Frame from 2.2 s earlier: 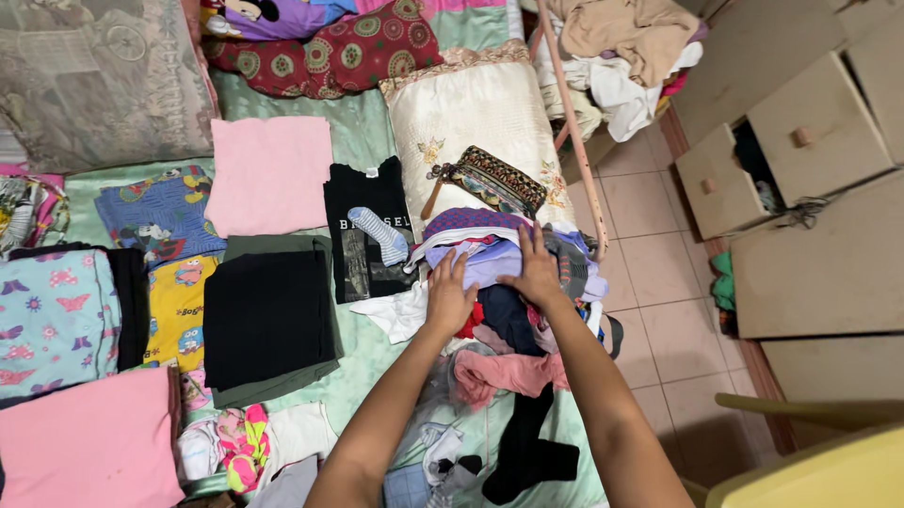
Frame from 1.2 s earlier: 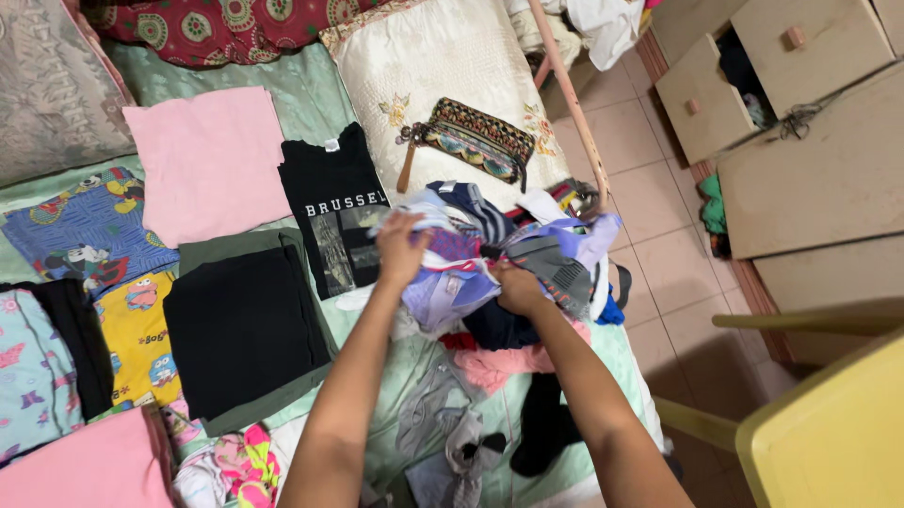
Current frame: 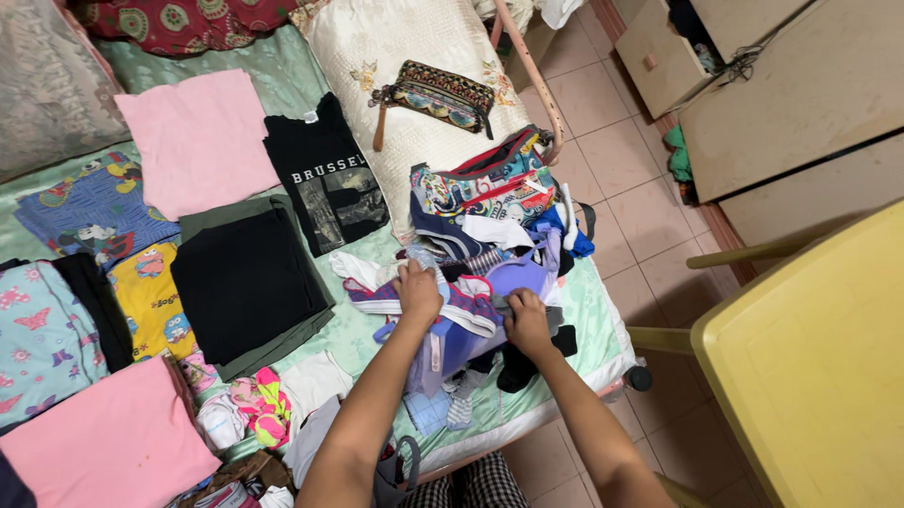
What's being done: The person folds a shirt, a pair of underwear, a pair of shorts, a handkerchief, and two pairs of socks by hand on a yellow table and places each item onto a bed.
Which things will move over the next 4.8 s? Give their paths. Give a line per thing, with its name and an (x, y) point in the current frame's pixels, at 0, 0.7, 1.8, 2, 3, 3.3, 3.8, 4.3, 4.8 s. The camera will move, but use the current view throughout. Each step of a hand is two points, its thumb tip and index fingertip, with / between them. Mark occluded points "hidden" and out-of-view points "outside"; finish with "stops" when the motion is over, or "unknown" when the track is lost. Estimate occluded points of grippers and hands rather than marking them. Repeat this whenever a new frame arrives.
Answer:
maroon checked handkerchief: (484, 261) (509, 246) (882, 499) outside outside outside (863, 405) (860, 396) (848, 379)
blue and white striped sock: (425, 262) hidden (426, 281) stops
lavender garment: (473, 325) (492, 271) stops
dark gray sock: (544, 299) (533, 319) stops
left hand: (434, 291)/(431, 277) (500, 212)/(499, 227) outside outside outside (815, 350)/(836, 350) (778, 391)/(780, 385) (803, 333)/(815, 335) (812, 310)/(825, 288)
right hand: (506, 318)/(507, 300) (541, 267)/(552, 235) outside outside outside outside outside outside outside

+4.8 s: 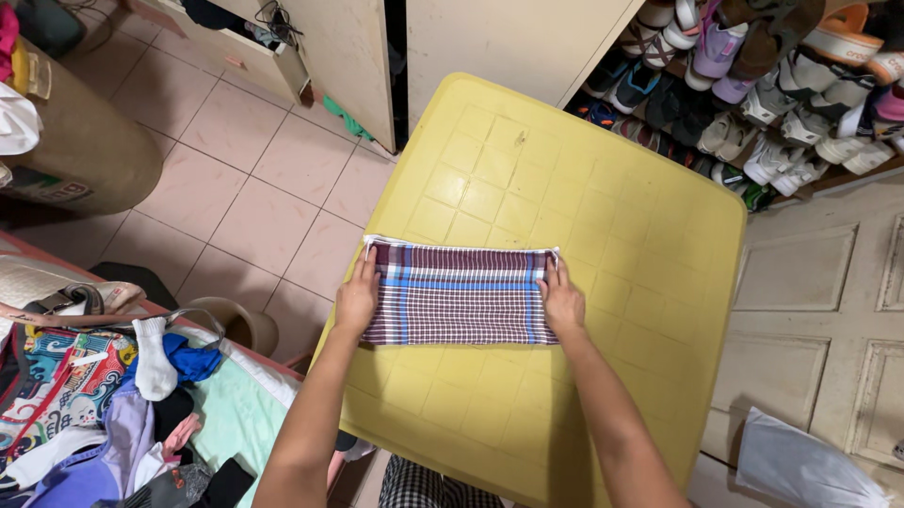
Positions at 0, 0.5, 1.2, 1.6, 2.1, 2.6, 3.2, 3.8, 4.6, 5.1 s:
maroon checked handkerchief: (460, 294) (462, 289) (471, 295) (464, 298) (426, 291) (404, 290) (411, 294) (414, 299) stops
left hand: (377, 274)/(372, 247) (456, 291)/(450, 260) (439, 334)/(419, 294) (388, 338)/(373, 315) (360, 300)/(373, 294) (374, 314)/(356, 276) (391, 301)/(386, 267) (377, 351)/(378, 342) (379, 303)/(366, 291) (405, 317)/(383, 284)
right hand: (539, 281)/(552, 261) (456, 287)/(458, 257) (527, 315)/(542, 289) (540, 308)/(546, 309) (371, 320)/(372, 278) (394, 328)/(401, 298) (403, 293)/(419, 261) (459, 348)/(458, 342) (452, 270)/(467, 260) (431, 307)/(448, 262)

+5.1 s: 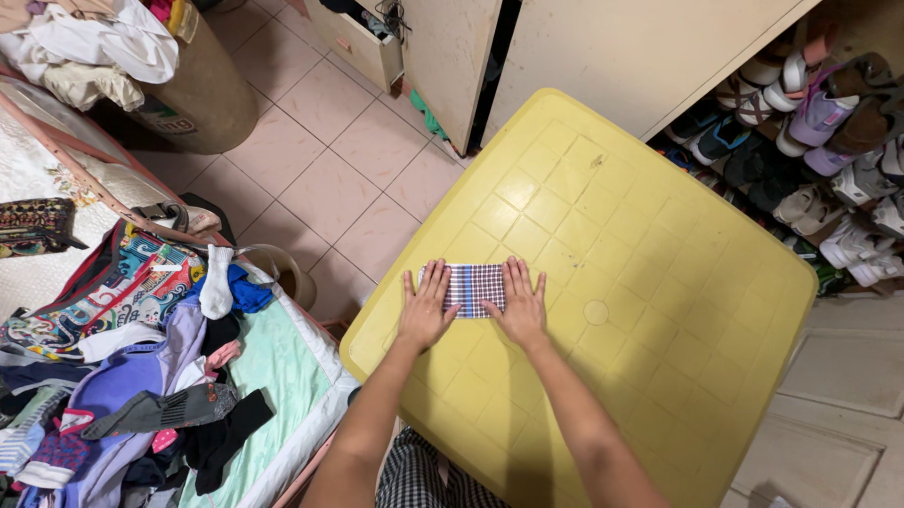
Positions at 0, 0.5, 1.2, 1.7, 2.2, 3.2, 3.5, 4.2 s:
maroon checked handkerchief: (473, 289) (481, 294) (479, 300) (438, 292) (425, 305) (291, 395) outside outside
left hand: (457, 304)/(444, 268) (441, 307)/(439, 299) (491, 340)/(491, 307) (414, 296)/(418, 287) (409, 305)/(401, 277) (279, 392)/(275, 375) outside/(162, 496) outside
right hand: (483, 302)/(509, 263) (530, 311)/(528, 306) (508, 297)/(529, 268) (424, 309)/(434, 283) (431, 314)/(432, 289) (301, 377)/(290, 363) (191, 480)/(187, 471) (214, 475)/(206, 473)

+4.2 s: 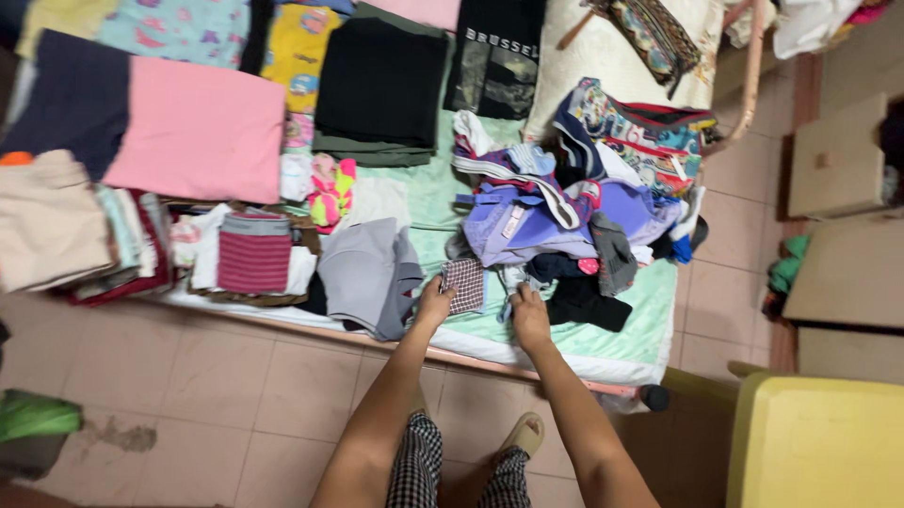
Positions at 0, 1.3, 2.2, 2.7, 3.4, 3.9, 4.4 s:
blue and white striped sock: (531, 159) (531, 159) (529, 170) (525, 182) (759, 461) outside outside
blue and white striped sock: (511, 294) (519, 283) (519, 283) (536, 297) (789, 497) outside outside
purple patterned underwear: (520, 181) (520, 182) (529, 193) (532, 202) stops
left hand: (456, 284)/(444, 272) (504, 199)/(511, 182) (517, 216)/(514, 205) (521, 192)/(514, 180) (714, 465)/(742, 449) (795, 467)/(795, 460) (768, 484)/(763, 473)
right hand: (517, 308)/(512, 299) (551, 265)/(557, 259) (556, 248)/(564, 251) (566, 311)/(566, 302) (839, 480)/(843, 479) outside outside

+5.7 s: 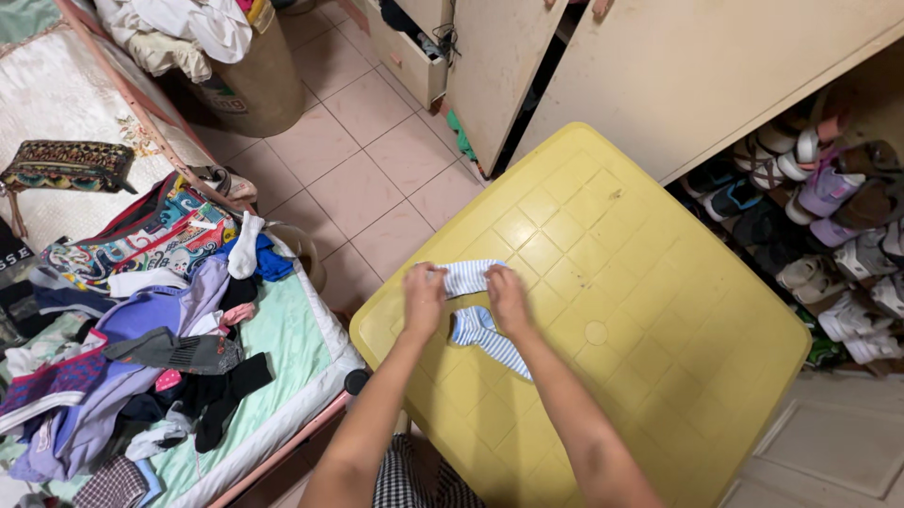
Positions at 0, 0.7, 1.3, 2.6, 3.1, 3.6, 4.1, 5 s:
blue and white striped sock: (468, 278) (450, 290) (427, 289) (436, 293) stops
blue and white striped sock: (489, 339) (489, 339) (489, 339) (509, 329) (520, 337) (535, 324) (506, 320) (460, 293)
left hand: (439, 289)/(444, 271) (449, 332)/(450, 304) (412, 293)/(407, 280) (486, 336)/(479, 329) (495, 324)/(504, 324) (500, 327)/(516, 311) (478, 321)/(485, 314) (449, 299)/(433, 286)
right hand: (492, 281)/(492, 275) (482, 287)/(494, 281) (423, 316)/(423, 302) (517, 346)/(522, 335) (514, 348)/(515, 327) (544, 320)/(554, 314) (505, 323)/(520, 300) (473, 292)/(480, 279)

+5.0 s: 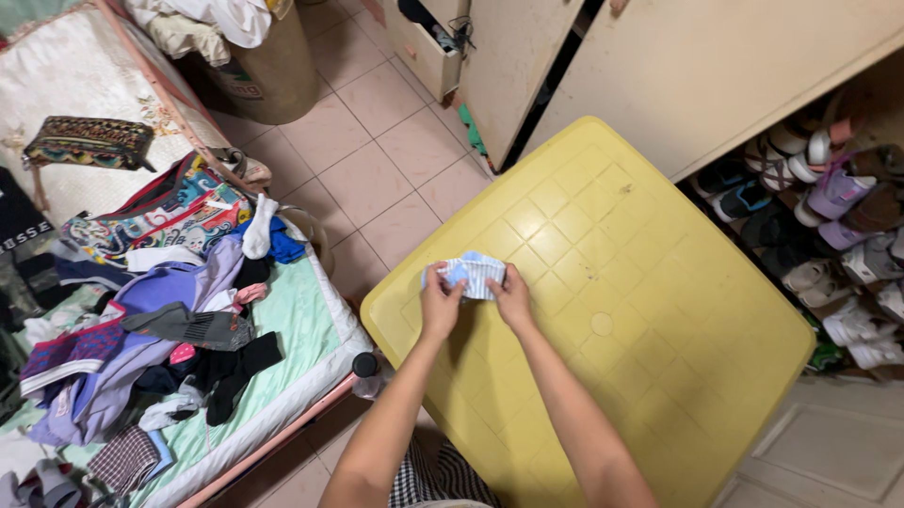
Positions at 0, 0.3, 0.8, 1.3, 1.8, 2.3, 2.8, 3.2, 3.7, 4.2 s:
blue and white striped sock: (435, 278) (452, 287) (430, 279) (254, 368) (119, 488) (57, 451) (79, 420) (82, 437) (67, 421) (66, 439)
blue and white striped sock: (476, 275) (451, 279) (424, 274) (225, 381) outside (0, 475) (28, 435) (35, 448) (12, 436) (14, 453)
neon pink and yellow socks: hidden hidden outside outside outside outside (3, 463) outside outside outside
left hand: (462, 284)/(447, 271) (439, 290)/(438, 278) (408, 279)/(377, 275) (233, 373)/(203, 364) (83, 507)/outside outside (42, 476)/outside (15, 484)/outside outside outside
right hand: (485, 279)/(492, 267) (463, 284)/(469, 275) (436, 281)/(430, 270) (249, 374)/(248, 348) (111, 487)/(121, 472) (41, 461)/(21, 443) (63, 428)/(54, 410) (67, 439)/(65, 423) (47, 424)/(35, 415) (30, 444)/(25, 429)

